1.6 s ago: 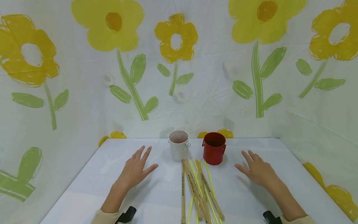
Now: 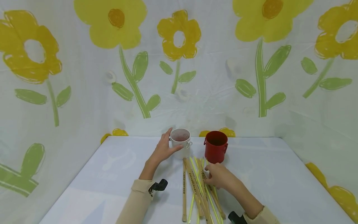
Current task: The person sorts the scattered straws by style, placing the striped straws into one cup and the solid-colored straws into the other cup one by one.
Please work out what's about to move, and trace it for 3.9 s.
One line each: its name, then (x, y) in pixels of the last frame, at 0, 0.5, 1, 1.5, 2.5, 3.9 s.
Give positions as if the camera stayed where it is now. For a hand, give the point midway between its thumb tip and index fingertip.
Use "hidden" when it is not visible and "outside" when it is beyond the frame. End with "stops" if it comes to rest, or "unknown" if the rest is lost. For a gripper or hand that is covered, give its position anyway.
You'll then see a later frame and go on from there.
brown paper-wrapped straw: (212, 190) (212, 190) (213, 189) (213, 182) (210, 154) (198, 121)
right hand: (203, 179) (203, 180) (204, 181) (206, 174) (206, 155) (195, 121)

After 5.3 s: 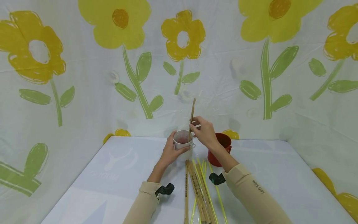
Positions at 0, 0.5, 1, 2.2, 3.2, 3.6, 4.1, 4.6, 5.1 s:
brown paper-wrapped straw: (191, 123) (186, 130) (182, 133) stops
right hand: (189, 123) (187, 127) (187, 130) (193, 141) (197, 161) (197, 169) (198, 175) (198, 178) (199, 179)

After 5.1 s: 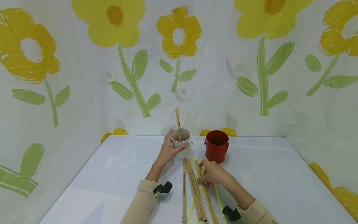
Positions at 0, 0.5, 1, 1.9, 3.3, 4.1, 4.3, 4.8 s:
brown paper-wrapped straw: (206, 191) (206, 191) (206, 190) (205, 184) (203, 166) (201, 147) (200, 138) (198, 119)
right hand: (197, 176) (197, 176) (197, 175) (198, 168) (198, 155) (199, 138) (198, 131) (197, 113)

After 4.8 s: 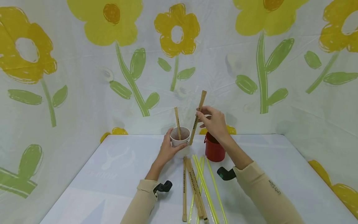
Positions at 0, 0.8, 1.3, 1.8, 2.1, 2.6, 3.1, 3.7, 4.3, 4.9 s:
brown paper-wrapped straw: (197, 118) (190, 120) (187, 124) (186, 127) stops
right hand: (196, 112) (188, 114) (184, 119) (183, 123) (183, 125) (182, 126) (183, 125) (183, 123) (189, 142) (190, 168)

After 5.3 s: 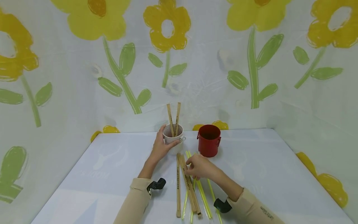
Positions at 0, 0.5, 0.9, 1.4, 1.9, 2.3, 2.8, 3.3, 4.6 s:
brown paper-wrapped straw: (190, 185) (191, 185) (192, 185) (192, 184) (191, 185) (192, 184) (193, 179) (194, 174) (193, 148)
right hand: (183, 172) (185, 172) (184, 175) (184, 175) (184, 175) (184, 173) (185, 168) (187, 164) (190, 142)

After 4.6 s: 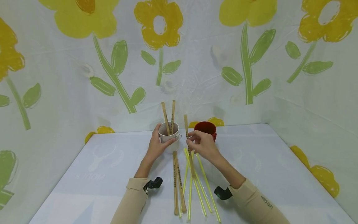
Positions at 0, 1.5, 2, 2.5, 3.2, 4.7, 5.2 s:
brown paper-wrapped straw: (189, 146) (176, 106) (173, 117) (172, 122) (172, 122) (167, 123) (167, 123)
right hand: (186, 140) (174, 104) (172, 114) (170, 121) (169, 123) (176, 127) (179, 134)

